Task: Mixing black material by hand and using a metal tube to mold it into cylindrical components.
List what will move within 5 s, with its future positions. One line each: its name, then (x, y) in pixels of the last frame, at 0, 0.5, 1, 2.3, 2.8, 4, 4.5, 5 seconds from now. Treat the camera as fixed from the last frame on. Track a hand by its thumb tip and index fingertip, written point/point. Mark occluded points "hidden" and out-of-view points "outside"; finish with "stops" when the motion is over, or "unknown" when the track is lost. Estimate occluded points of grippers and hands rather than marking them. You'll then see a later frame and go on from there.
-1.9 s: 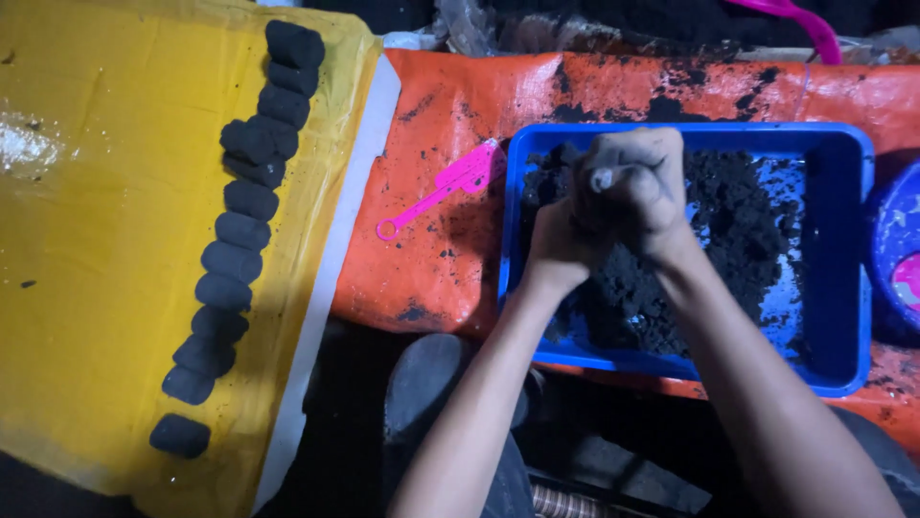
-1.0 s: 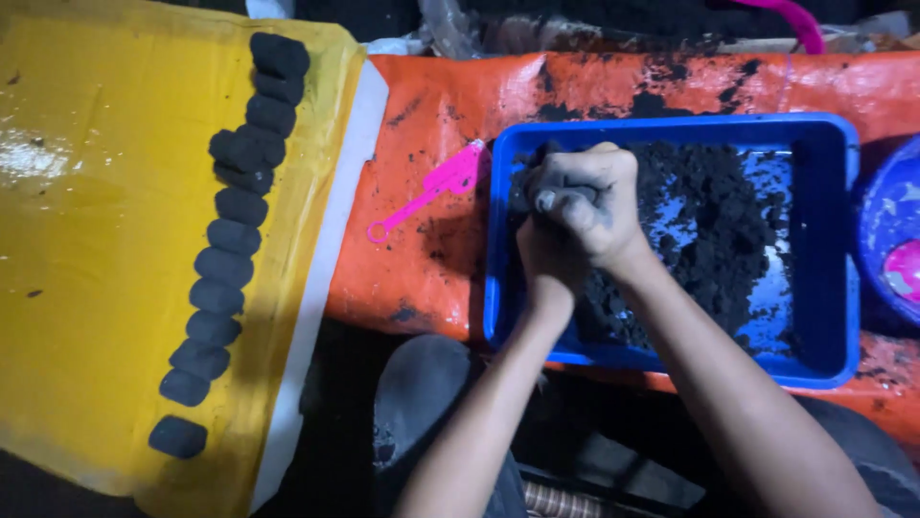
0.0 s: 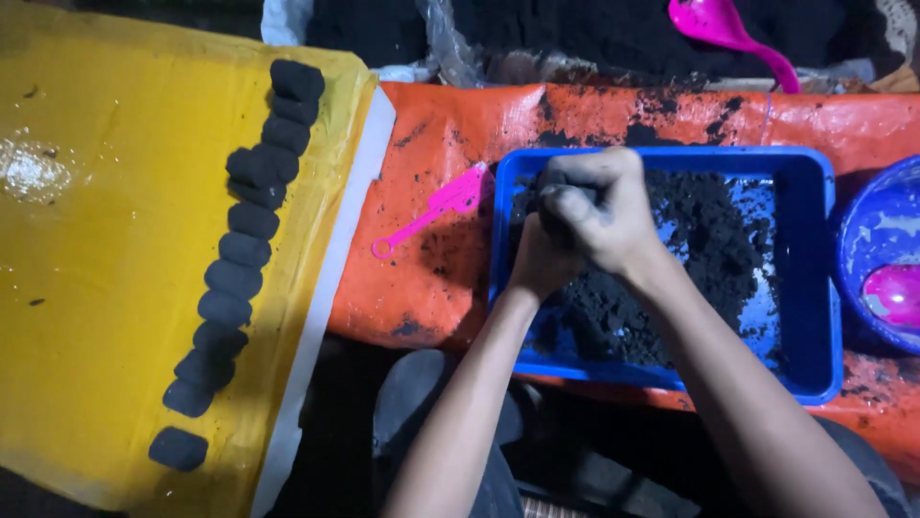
shiny metal tube mold: hidden hidden hidden hidden hidden (666, 262) (631, 215) (684, 226)
blackened wooden plunger rod: hidden hidden (551, 232) hidden (559, 223) hidden (717, 273) (750, 257)
left hand: (577, 195)/(570, 203) (579, 220)/(582, 219) (574, 239)/(571, 217) (587, 249)/(572, 204) (595, 239)/(585, 231) (698, 260)/(643, 248) (573, 189)/(599, 205) (657, 223)/(660, 212)
right hand: (539, 192)/(559, 222) (561, 198)/(558, 212) (546, 203)/(552, 215) (540, 193)/(545, 212) (548, 206)/(553, 222) (695, 247)/(665, 237) (667, 254)/(712, 184) (708, 233)/(722, 208)

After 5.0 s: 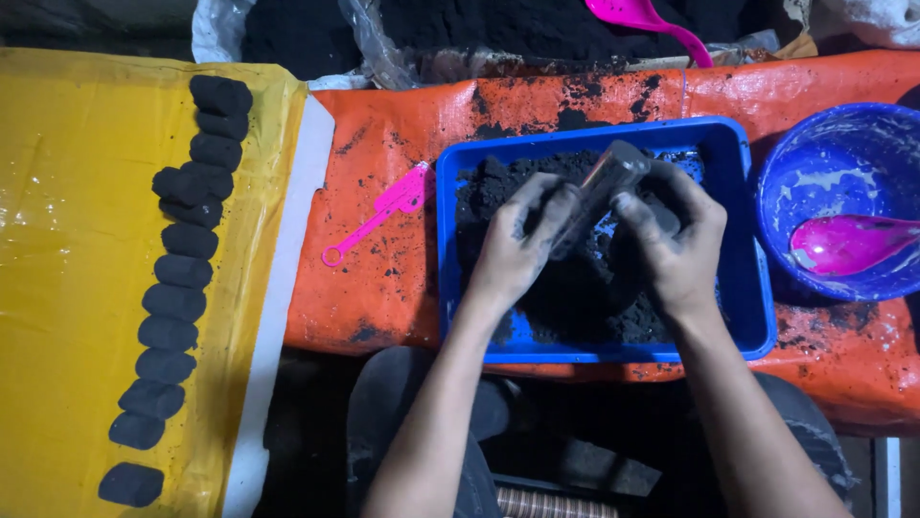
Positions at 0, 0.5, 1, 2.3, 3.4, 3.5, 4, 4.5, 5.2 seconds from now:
shiny metal tube mold: (597, 196) (606, 190) (591, 206) (629, 267) (610, 276) (608, 278) hidden hidden hidden
blackened wooden plunger rod: (658, 219) (674, 230) (688, 218) (690, 263) (624, 256) (619, 257) (635, 248) hidden hidden
left hand: (569, 195)/(575, 185) (589, 218)/(597, 174) (597, 226)/(597, 183) (648, 291)/(643, 265) (641, 288)/(636, 248) (638, 286)/(636, 227) (641, 257)/(636, 248) (647, 261)/(634, 244) (647, 274)/(634, 262)
right hand: (618, 200)/(629, 174) (634, 205)/(677, 171) (668, 182)/(674, 183) (759, 210)/(757, 237) (662, 214)/(627, 251) (646, 217)/(617, 256) (639, 216)/(620, 246) (630, 239)/(614, 255) (628, 248)/(612, 259)

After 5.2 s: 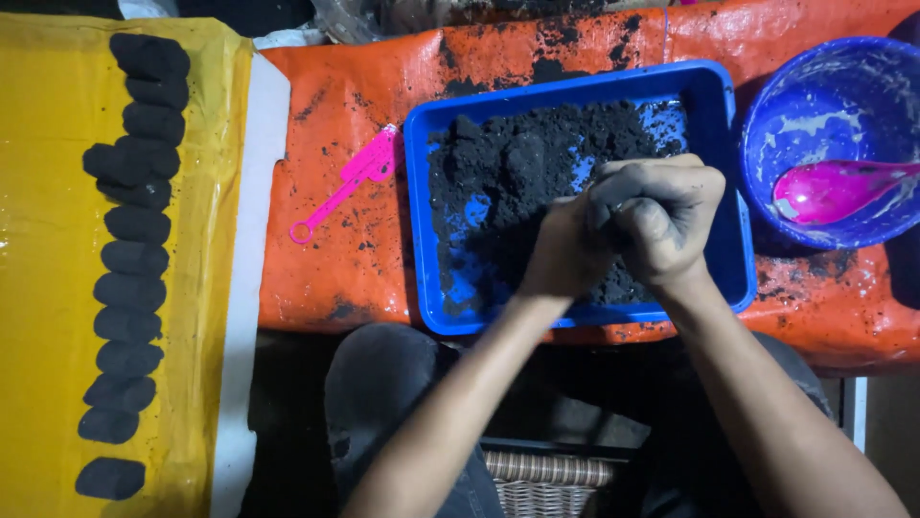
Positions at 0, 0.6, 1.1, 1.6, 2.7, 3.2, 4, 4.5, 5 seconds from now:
shiny metal tube mold: hidden hidden (580, 248) (523, 167) (553, 152) (544, 243) (560, 205) (565, 204) (597, 225)
blackened wooden plunger rod: hidden hidden (687, 241) (664, 188) (709, 188) (742, 210) (620, 318) stops
left hand: (626, 233)/(613, 222) (625, 246)/(610, 236) (595, 256)/(592, 241) (460, 122)/(510, 124) (578, 161)/(578, 120) (550, 275)/(528, 213) (572, 175)/(578, 191) (583, 190)/(585, 187) (636, 211)/(605, 211)
right hand: (602, 209)/(587, 222) (597, 202)/(590, 227) (840, 169)/(828, 166) (662, 149)/(654, 129) (711, 150)/(763, 167) (768, 255)/(760, 259) (621, 376)/(633, 352) (619, 365)/(615, 352) (611, 340)/(615, 322)

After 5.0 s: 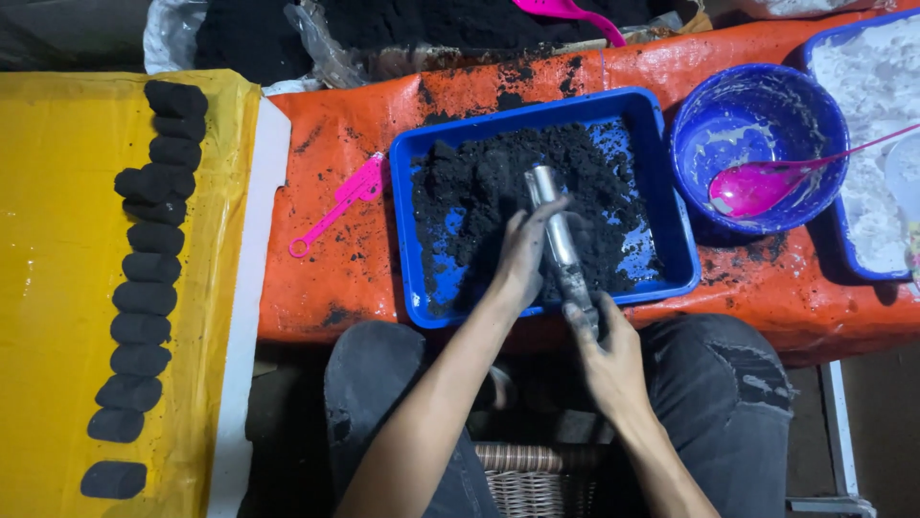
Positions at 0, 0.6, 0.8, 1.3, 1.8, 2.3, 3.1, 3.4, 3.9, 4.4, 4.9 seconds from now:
shiny metal tube mold: (552, 213) (541, 216) (543, 219) (550, 220) (553, 224) (553, 224) (525, 223) (534, 227) (553, 225) (542, 226) (544, 225)
blackened wooden plunger rod: (576, 292) (567, 291) (569, 292) (567, 289) (571, 289) (571, 290) (552, 293) (560, 299) (566, 297) (559, 289) (565, 297)
left hand: (578, 193)/(560, 205) (559, 198)/(559, 213) (561, 200)/(560, 216) (568, 203)/(567, 214) (577, 208)/(572, 222) (578, 212)/(570, 225) (541, 181)/(543, 201) (564, 195)/(550, 209) (588, 212)/(569, 220) (581, 213)/(560, 220) (583, 215)/(568, 220)
right hand: (570, 308)/(575, 298) (555, 295)/(566, 291) (554, 298)/(567, 298) (564, 298)/(553, 315) (565, 294)/(554, 307) (561, 296)/(556, 296) (554, 292)/(544, 314) (549, 303)/(555, 299) (565, 295)/(557, 332) (561, 298)/(554, 319) (561, 295)/(551, 310)

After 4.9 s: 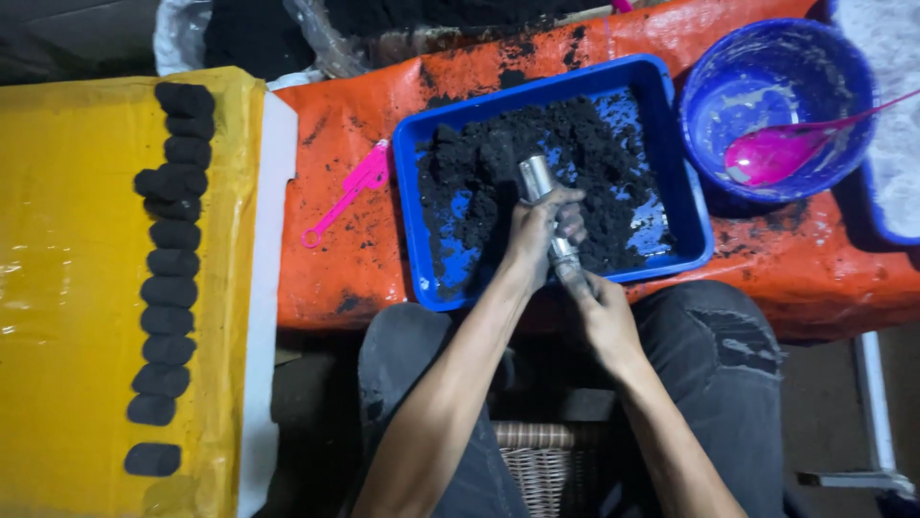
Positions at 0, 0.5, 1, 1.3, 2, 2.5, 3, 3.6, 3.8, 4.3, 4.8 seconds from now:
shiny metal tube mold: (548, 206) (552, 200) (536, 192) (555, 196) (551, 202) (558, 201) (511, 160) (541, 194) (562, 208) (580, 211) (579, 206)
blackened wooden plunger rod: (572, 278) (576, 289) (570, 264) (580, 269) (579, 273) (580, 286) (551, 251) (640, 192) (600, 176) (609, 169) (609, 169)
left hand: (587, 195)/(572, 201) (588, 189)/(568, 201) (557, 143)/(553, 167) (587, 165)/(572, 176) (586, 179)/(569, 192) (593, 176)/(570, 187) (535, 120)/(531, 139) (561, 209)/(551, 181) (558, 216)/(566, 182) (599, 222)/(589, 188) (586, 223)/(602, 197)
right hand: (568, 276)/(559, 291) (582, 252)/(562, 292) (554, 281)/(578, 268) (569, 267)/(566, 291) (562, 273)/(569, 280) (590, 248)/(563, 289) (571, 277)/(567, 318) (637, 241)/(644, 234) (608, 216)/(641, 185) (588, 198)/(562, 169) (591, 200)/(564, 215)

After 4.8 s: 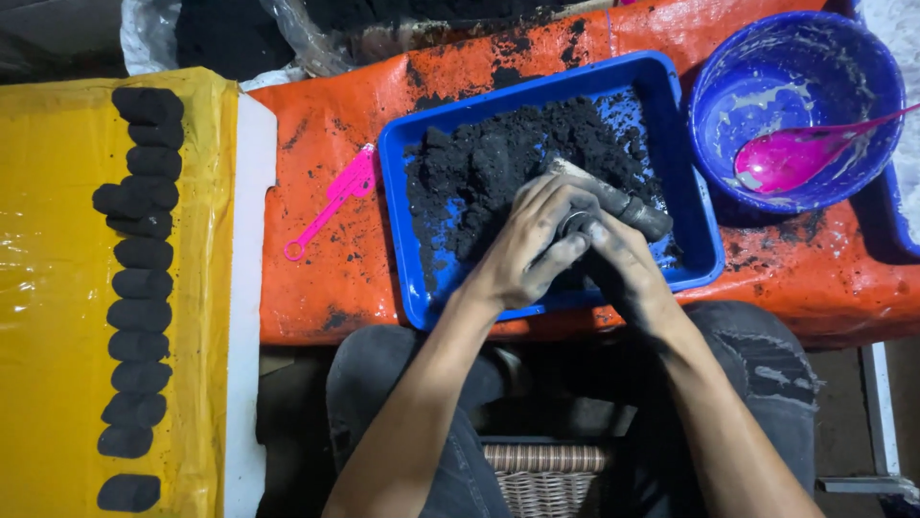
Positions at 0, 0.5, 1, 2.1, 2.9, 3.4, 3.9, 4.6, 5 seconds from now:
shiny metal tube mold: (578, 227) (569, 233) (569, 228) (556, 216) (537, 208) (456, 172) (463, 174) (471, 173) (468, 166)
blackened wooden plunger rod: (611, 200) (611, 200) (611, 200) (594, 191) (555, 187) (511, 260) (497, 259) (500, 258) (495, 265)
left hand: (587, 250)/(604, 216) (564, 227)/(592, 220) (559, 221)/(588, 213) (545, 251)/(540, 202) (528, 177)/(520, 152) (439, 134)/(464, 154) (463, 139)/(475, 152) (476, 144)/(485, 162) (475, 141)/(487, 154)
right hand: (591, 220)/(561, 235) (580, 224)/(553, 218) (576, 222)/(558, 217) (600, 241)/(624, 188) (550, 228)/(554, 211) (544, 301)/(552, 267) (522, 293)/(533, 269) (528, 294)/(542, 260) (525, 286)/(527, 254)

